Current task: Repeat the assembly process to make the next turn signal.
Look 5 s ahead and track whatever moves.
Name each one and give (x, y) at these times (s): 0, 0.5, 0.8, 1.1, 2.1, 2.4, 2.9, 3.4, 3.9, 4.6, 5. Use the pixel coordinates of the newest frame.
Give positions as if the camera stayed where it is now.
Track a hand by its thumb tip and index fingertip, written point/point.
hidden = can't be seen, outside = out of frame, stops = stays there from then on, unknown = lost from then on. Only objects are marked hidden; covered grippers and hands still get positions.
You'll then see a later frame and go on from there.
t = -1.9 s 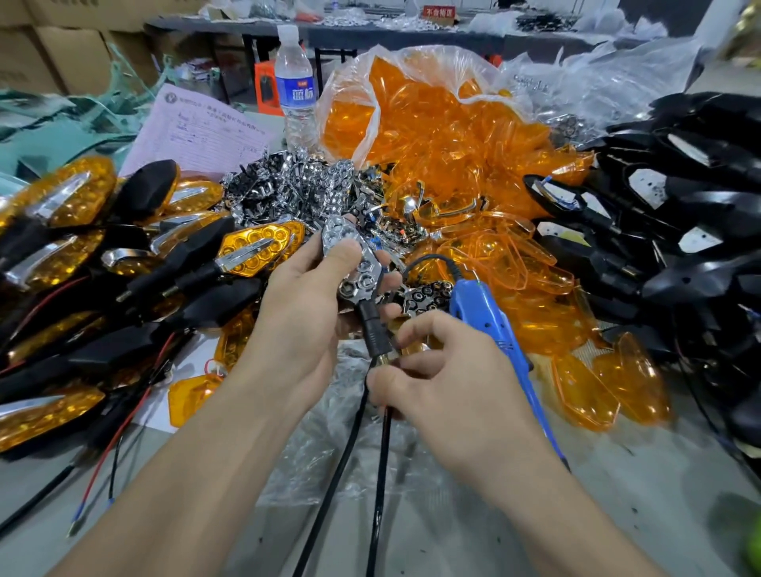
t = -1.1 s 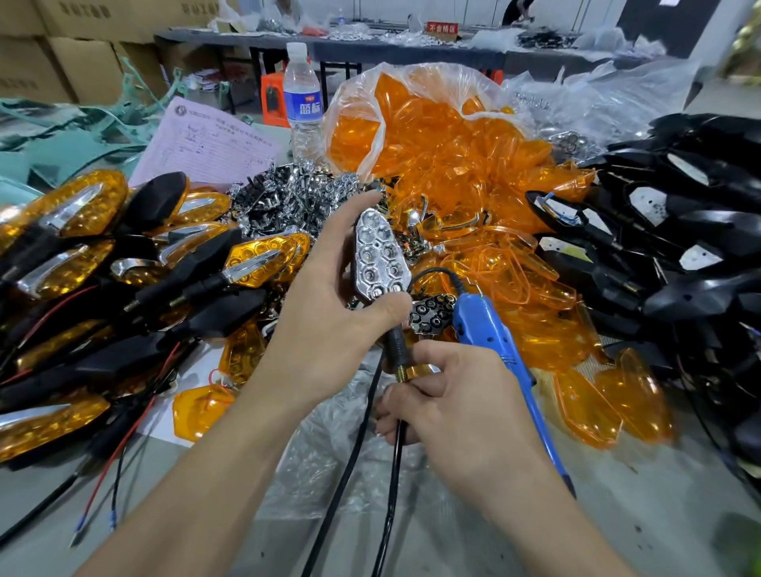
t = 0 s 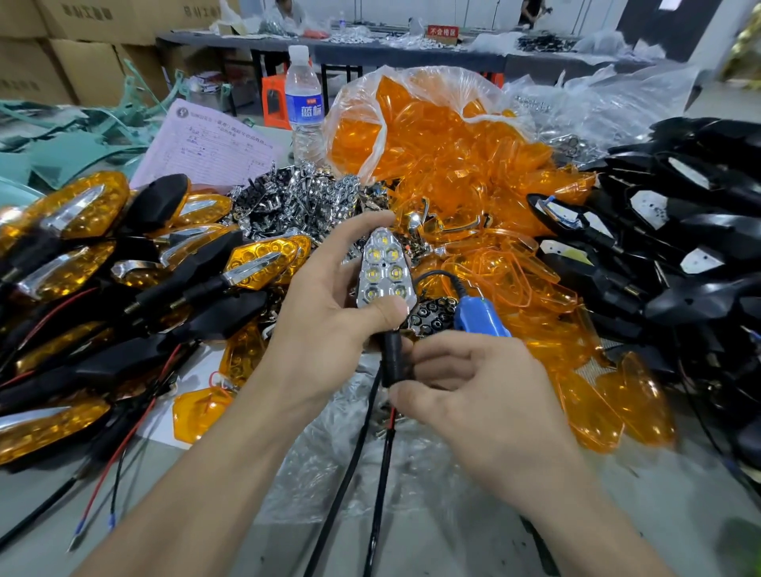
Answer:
black turn signal housing with LED reflector and cable: (385, 276) (442, 323) (453, 325) (443, 331) (428, 358) (424, 357) (420, 334) (395, 330) (375, 322) (385, 331) (386, 327)
amber lens with chrome strip: hidden (455, 410) (455, 410) (455, 410) (455, 410) (455, 410) (455, 410) (455, 410) (425, 378) (411, 328) (414, 320)
left hand: (407, 309)/(397, 215) (460, 362)/(447, 256) (455, 338)/(463, 275) (437, 348)/(474, 286) (440, 313)/(459, 294) (433, 308)/(456, 299) (433, 308)/(452, 285) (404, 296)/(425, 287) (377, 285)/(401, 278) (399, 292)/(423, 285) (411, 278)/(427, 270)
right hand: (388, 389)/(395, 367) (444, 315)/(430, 301) (455, 312)/(445, 294) (444, 317)/(442, 295) (431, 322)/(437, 301) (427, 319)/(433, 305) (427, 323)/(417, 300) (456, 324)/(433, 331) (422, 377)/(436, 372) (396, 326)/(436, 315) (393, 321)/(426, 295)

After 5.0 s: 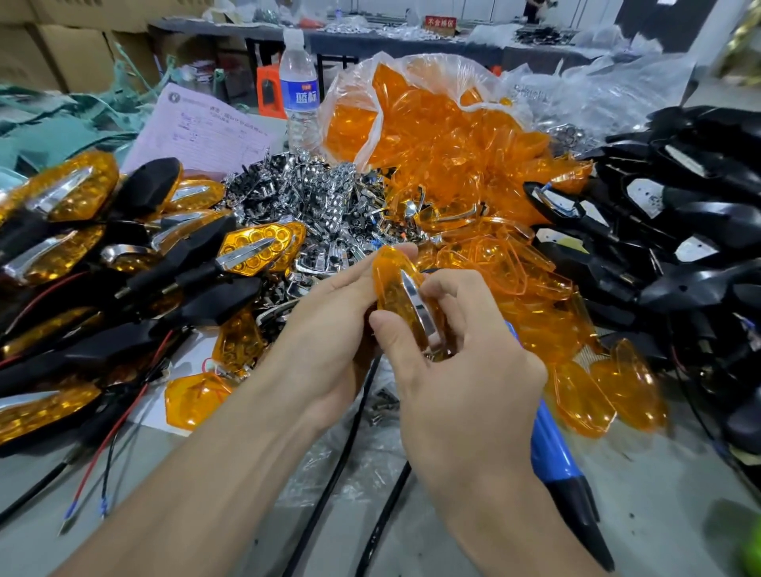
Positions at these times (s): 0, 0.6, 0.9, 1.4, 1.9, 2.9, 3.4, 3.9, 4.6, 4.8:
black turn signal housing with LED reflector and cable: (380, 312) (409, 298) (414, 302) (409, 315) (434, 305) (504, 276) (491, 269) (439, 287) (428, 293) (433, 294)
amber lens with chrome strip: (409, 300) (440, 293) (439, 292) (423, 309) (419, 302) (523, 266) (510, 265) (447, 291) (437, 301) (445, 302)
left hand: (406, 262)/(422, 255) (422, 293)/(433, 244) (420, 303)/(427, 252) (418, 288)/(429, 267) (396, 273)/(425, 252) (465, 352)/(448, 242) (400, 282)/(369, 188) (433, 276)/(457, 254) (439, 293)/(469, 268) (444, 299)/(468, 263)
right hand: (388, 305)/(421, 279) (412, 308)/(431, 263) (410, 319)/(418, 273) (392, 317)/(409, 272) (406, 315)/(410, 262) (542, 255)/(488, 253) (503, 289)/(502, 242) (427, 330)/(438, 279) (405, 338)/(425, 256) (406, 341)/(431, 249)

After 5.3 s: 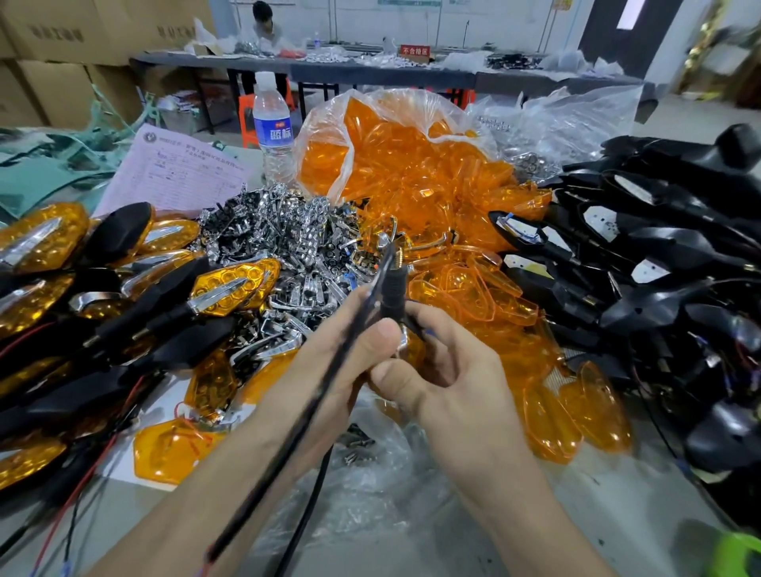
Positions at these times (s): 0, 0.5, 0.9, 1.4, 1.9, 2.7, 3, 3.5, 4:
black turn signal housing with LED reflector and cable: (400, 333) (401, 332) (399, 342) (423, 324) (414, 327) (420, 364) (430, 336) (429, 339) (435, 346)
amber lens with chrome strip: (408, 347) (405, 345) (404, 354) (416, 344) (405, 340) (427, 383) (434, 352) (431, 351) (452, 319)
left hand: (416, 328)/(421, 294) (411, 379)/(430, 287) (414, 364)/(437, 325) (397, 336)/(416, 297) (394, 323)/(414, 303) (419, 384)/(437, 326) (401, 346)/(420, 309) (424, 350)/(436, 323) (436, 368)/(435, 309)
right hand: (369, 371)/(380, 304) (370, 373)/(388, 302) (370, 380)/(380, 311) (400, 371)/(409, 293) (404, 342)/(398, 298) (408, 394)/(395, 348) (433, 364)/(425, 312) (428, 349)/(426, 322) (461, 306)/(438, 334)

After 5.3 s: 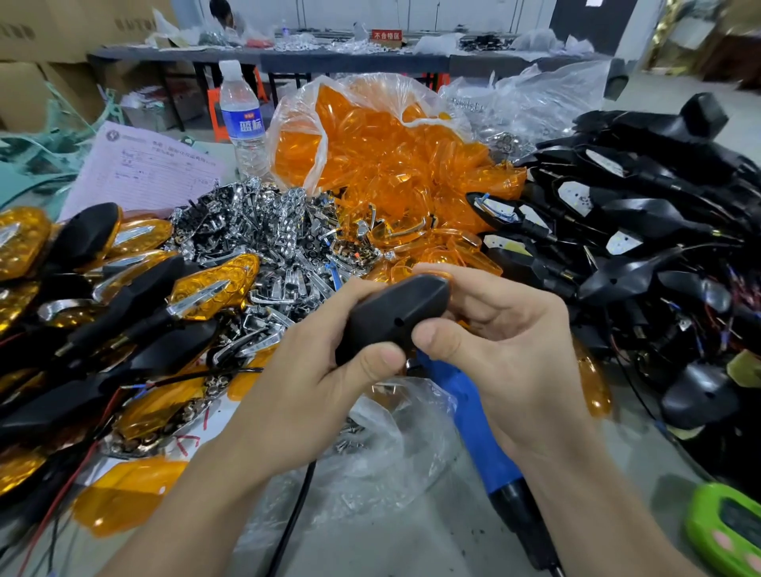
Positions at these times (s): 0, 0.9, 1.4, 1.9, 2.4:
black turn signal housing with LED reflector and cable: (395, 315) (407, 319) (400, 333) (392, 327) (386, 335)
amber lens with chrome strip: (419, 278) (432, 319) (439, 331) (426, 327) (410, 356)
left hand: (403, 337)/(406, 306) (383, 301)/(429, 336) (429, 346)/(435, 308) (420, 334)/(426, 312) (404, 352)/(426, 345)
right hand: (414, 329)/(419, 265) (425, 332)/(417, 267) (449, 299)/(424, 296) (443, 304)/(415, 294) (420, 317)/(382, 305)

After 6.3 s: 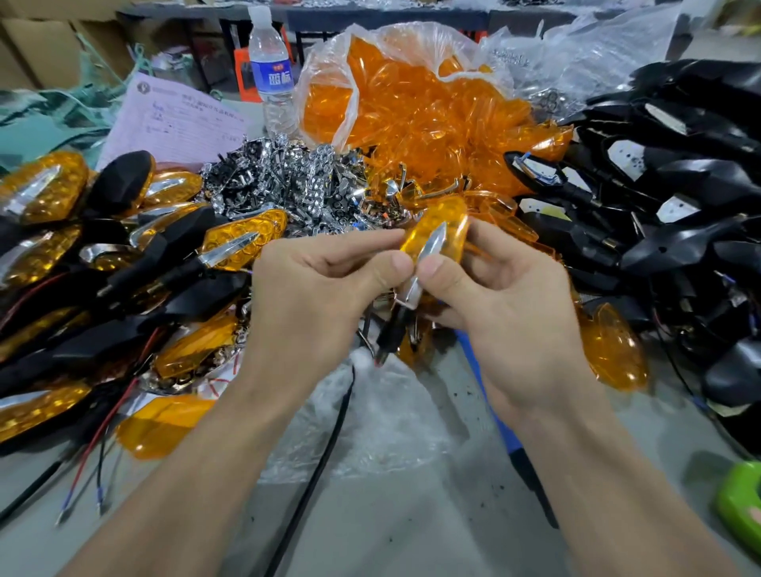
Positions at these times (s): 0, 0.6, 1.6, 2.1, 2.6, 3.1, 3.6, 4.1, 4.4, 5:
black turn signal housing with LED reflector and cable: (428, 256) (328, 202) (343, 224) (399, 267) (421, 282) (397, 270) (380, 237) (364, 263) (359, 271) (366, 280)
amber lens with chrome strip: (433, 244) (300, 217) (320, 223) (374, 258) (389, 273) (369, 251) (351, 231) hidden hidden hidden
blue electric screwdriver: (490, 399) (490, 399) (490, 399) (490, 399) (490, 399) (490, 399) (515, 286) (597, 247) (605, 265) (603, 257)
small silver screw: hidden hidden (355, 381) (440, 267) (446, 287) hidden hidden hidden hidden hidden
left hand: (402, 255)/(415, 224) (335, 223)/(342, 212) (345, 242)/(355, 227) (393, 276)/(408, 272) (411, 304)/(430, 300) (394, 276)/(407, 276) (370, 250)/(384, 251) (367, 266)/(381, 276) (357, 276)/(370, 273) (371, 289)/(376, 287)
right hand: (418, 261)/(418, 230) (393, 311)/(371, 299) (379, 407)/(352, 409) (449, 268)/(452, 257) (438, 288)/(461, 287) (445, 295)/(496, 295) (478, 301)/(499, 289) (548, 252)/(575, 210) (571, 265)/(606, 232) (547, 269)/(593, 225)

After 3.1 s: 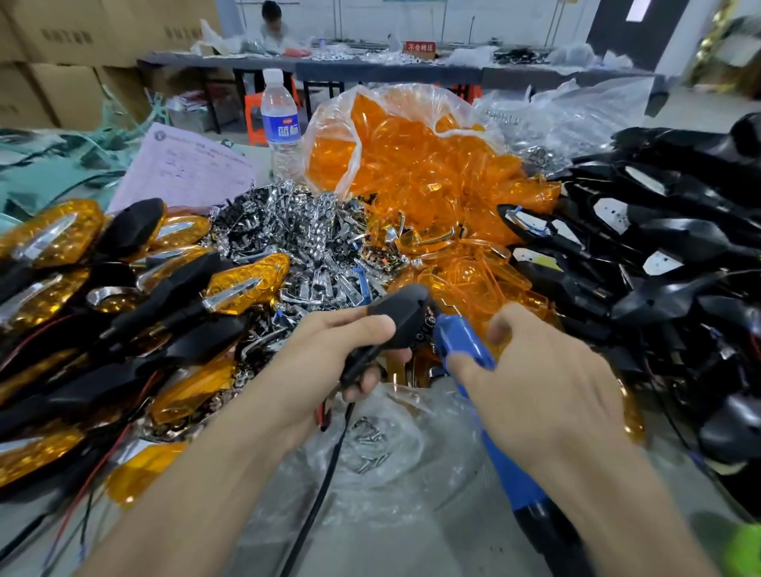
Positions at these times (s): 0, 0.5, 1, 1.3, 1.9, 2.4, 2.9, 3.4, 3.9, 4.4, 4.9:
black turn signal housing with LED reflector and cable: (395, 319) (379, 288) (364, 311) (358, 318) (365, 327) (358, 320) (360, 316) (354, 320) (345, 317) (309, 273) outside
amber lens with chrome strip: (369, 301) (352, 281) hidden hidden hidden (337, 310) (339, 313) (329, 319) (280, 251) (206, 147) outside
blue electric screwdriver: (502, 434) (507, 345) (580, 312) (589, 326) (585, 321) (587, 324) (595, 322) (598, 334) (577, 320) (561, 309) (535, 373)
left hand: (392, 325)/(404, 324) (369, 301)/(382, 300) (366, 314)/(379, 323) (356, 322)/(369, 320) (369, 336)/(374, 334) (364, 331)/(370, 323) (385, 322)/(372, 281) (371, 326)/(374, 311) (366, 320)/(364, 315) (315, 265)/(323, 273) (128, 26)/outside
right hand: (441, 345)/(491, 346) (473, 353)/(493, 339) (538, 308)/(562, 268) (561, 320)/(593, 288) (539, 323)/(580, 283) (519, 339)/(568, 298) (512, 337)/(562, 285) (510, 356)/(558, 316) unknown

